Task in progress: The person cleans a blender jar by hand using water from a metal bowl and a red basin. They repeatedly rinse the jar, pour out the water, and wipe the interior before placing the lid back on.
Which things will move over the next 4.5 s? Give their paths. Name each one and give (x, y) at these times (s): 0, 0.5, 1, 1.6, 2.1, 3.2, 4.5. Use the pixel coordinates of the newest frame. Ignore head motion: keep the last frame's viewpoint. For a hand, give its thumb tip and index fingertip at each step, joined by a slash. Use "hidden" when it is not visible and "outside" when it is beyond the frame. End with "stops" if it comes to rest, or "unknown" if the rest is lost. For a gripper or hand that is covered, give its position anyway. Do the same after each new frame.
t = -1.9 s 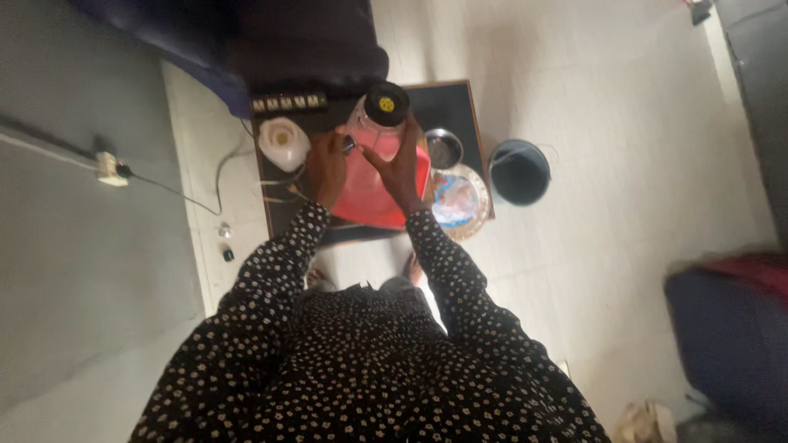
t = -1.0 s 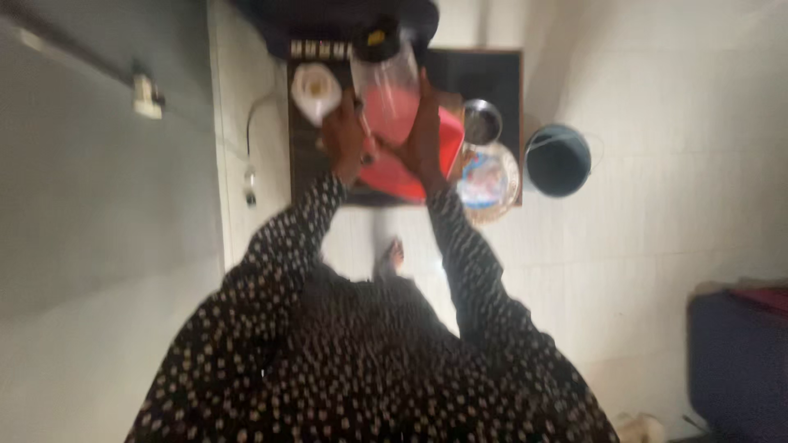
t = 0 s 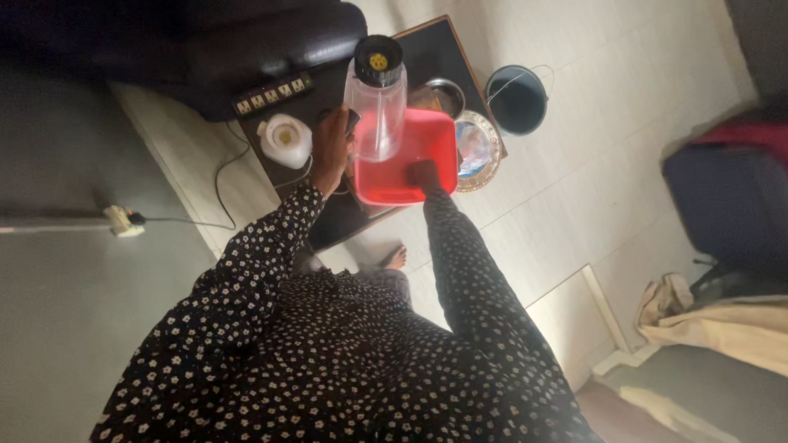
clear blender jar with black base and handle: (376, 101) (366, 140) (356, 124) (339, 144) (333, 151) (334, 154) (293, 117)
left hand: (342, 109)/(352, 124) (350, 136)/(359, 145) (330, 129)/(343, 144) (336, 169)/(334, 171) (339, 177)/(337, 178) (316, 162)/(324, 158) (324, 144)/(322, 131)
right hand: (412, 147)/(410, 150) (388, 125)/(380, 121) (384, 174)/(384, 170) (347, 111)/(339, 121) (359, 150)/(342, 113) (343, 149)/(344, 93) (330, 149)/(311, 127)

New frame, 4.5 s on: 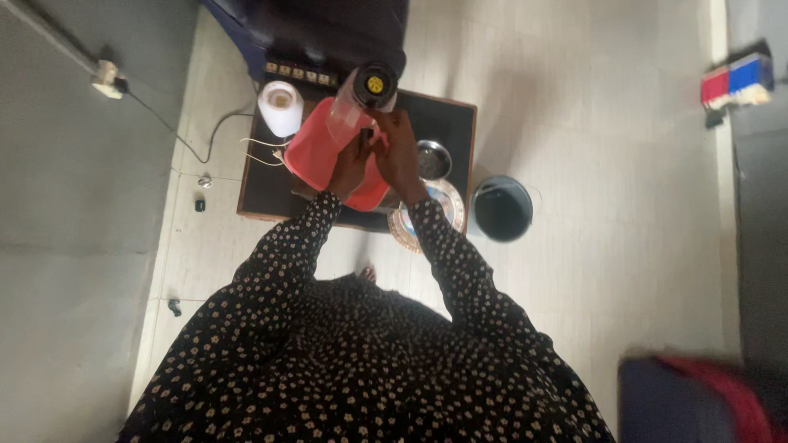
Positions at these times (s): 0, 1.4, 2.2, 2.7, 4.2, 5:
clear blender jar with black base and handle: (362, 106) (357, 107) (357, 109) (264, 104) (293, 114) (318, 93)
left hand: (370, 142)/(372, 135) (335, 132)/(332, 113) (330, 141)/(324, 125) (279, 136)/(269, 124) (297, 130)/(290, 117) (307, 102)/(309, 99)
right hand: (377, 140)/(375, 115) (389, 152)/(401, 128) (395, 155)/(392, 147) (370, 161)/(369, 160) (357, 155)/(338, 146) (372, 168)/(360, 152)

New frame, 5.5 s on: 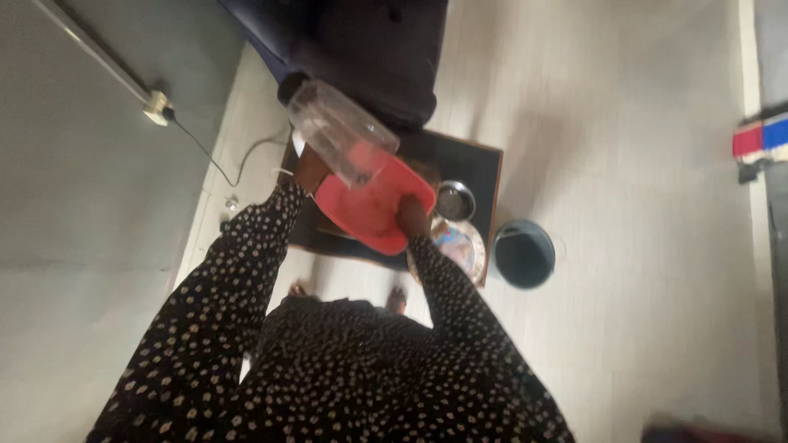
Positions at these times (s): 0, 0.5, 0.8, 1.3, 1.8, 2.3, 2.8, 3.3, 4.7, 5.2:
clear blender jar with black base and handle: (337, 129) (355, 132) (363, 142) (365, 143) (381, 147) (396, 154) (393, 154) (362, 146) (384, 155) (377, 166)
left hand: (330, 132)/(331, 127) (354, 151)/(358, 149) (366, 171)/(372, 167) (364, 180)/(369, 158) (347, 148)/(352, 136) (377, 179)/(364, 168) (348, 170)/(337, 158) (335, 152)/(323, 136) (350, 182)/(356, 162) (361, 200)/(355, 187)
right hand: (388, 191)/(390, 188) (372, 151)/(364, 144) (363, 171)/(356, 166) (393, 161)/(400, 132) (411, 175)/(423, 147) (392, 173)/(417, 131) (410, 173)/(438, 138) (406, 196)/(405, 178) (414, 154)/(420, 130) (413, 157)/(405, 130)

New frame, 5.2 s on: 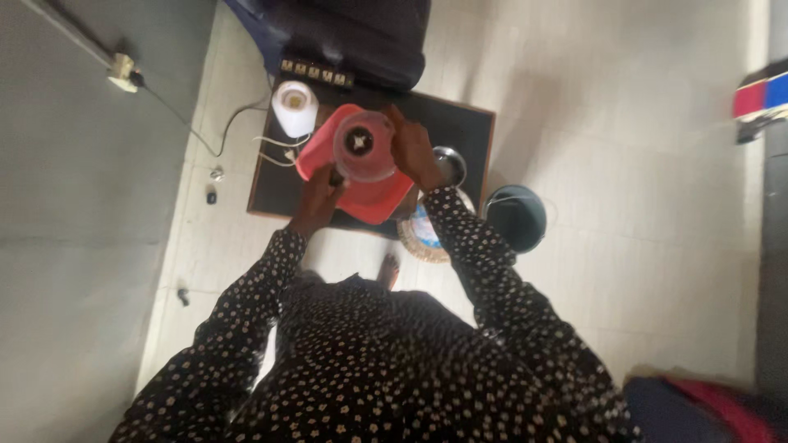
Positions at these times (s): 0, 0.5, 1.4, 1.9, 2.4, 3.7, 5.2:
clear blender jar with black base and handle: (364, 145) (372, 128) (362, 133) (379, 137) (346, 94) (365, 118) (399, 166)
left hand: (349, 182)/(343, 168) (334, 165)/(335, 152) (326, 140)/(325, 127) (341, 148)/(335, 136) (303, 118)/(294, 101) (323, 122)/(321, 108) (332, 149)/(318, 124)
right hand: (403, 134)/(393, 105) (398, 112)/(388, 84) (411, 157)/(405, 135) (381, 170)/(402, 132) (415, 153)/(417, 134) (415, 146)/(428, 105) (394, 153)/(431, 109)

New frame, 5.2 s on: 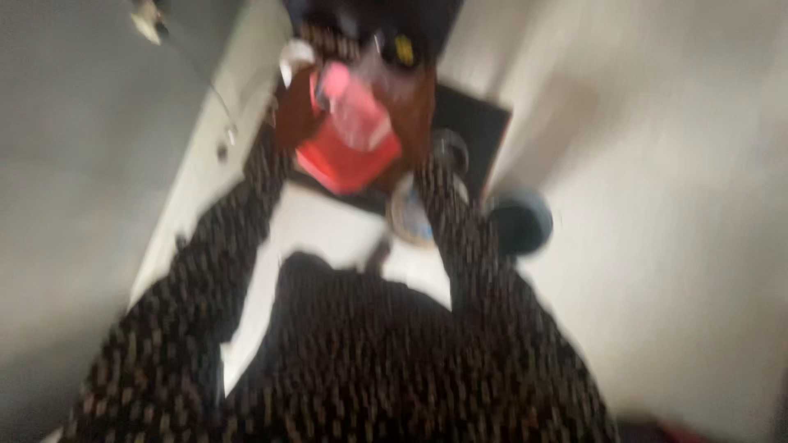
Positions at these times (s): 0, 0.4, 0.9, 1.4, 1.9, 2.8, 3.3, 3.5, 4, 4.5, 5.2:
clear blender jar with black base and handle: (374, 94) (363, 63) (362, 36) (370, 53) (361, 41) (378, 32) (374, 47) (368, 35) (374, 57) (382, 49) outside
left hand: (309, 63)/(295, 27) (329, 49)/(324, 25) (315, 27)/(313, 32) (294, 12)/(311, 27) outside/(298, 42) outside/(323, 3) outside outside/(314, 1) outside/(328, 8) outside outside
right hand: (369, 75)/(413, 29) (366, 62)/(397, 8) (369, 62)/(381, 34) (374, 61)/(384, 33) (367, 39)/(384, 13) (351, 61)/outside (330, 58)/outside (334, 67)/(397, 4) (356, 102)/(399, 30) (412, 42)/(411, 11) (335, 73)/(373, 8)

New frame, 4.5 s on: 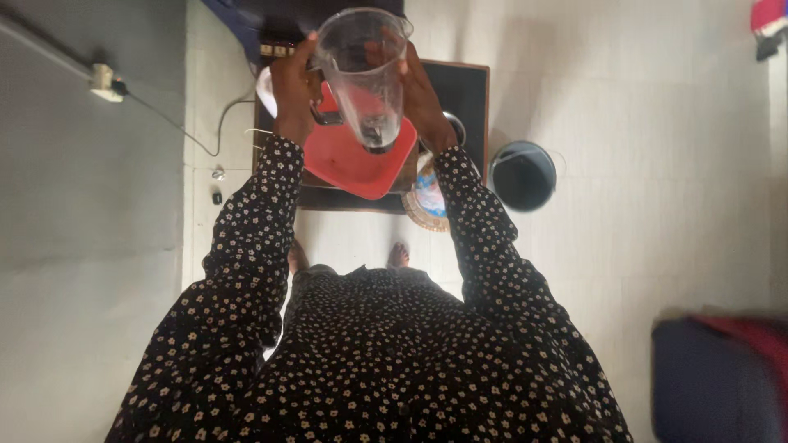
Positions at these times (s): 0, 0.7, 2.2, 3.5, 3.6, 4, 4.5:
clear blender jar with black base and handle: (366, 79) (312, 45) (273, 164) (274, 174) stops
red plastic basin: (358, 143) (358, 143) (343, 126) (370, 136) (371, 129) (405, 89) (438, 53)
left hand: (308, 43)/(314, 62) (244, 15)/(262, 26) (281, 167)/(270, 154) (244, 188)/(235, 198) (239, 193)/(233, 203) (218, 171)/(198, 159) (301, 37)/(294, 16)
right hand: (403, 71)/(389, 43) (338, 119)/(356, 53) (385, 108)/(376, 107) (421, 153)/(430, 132) (422, 151)/(431, 132) (450, 113)/(463, 97) (492, 38)/(489, 26)

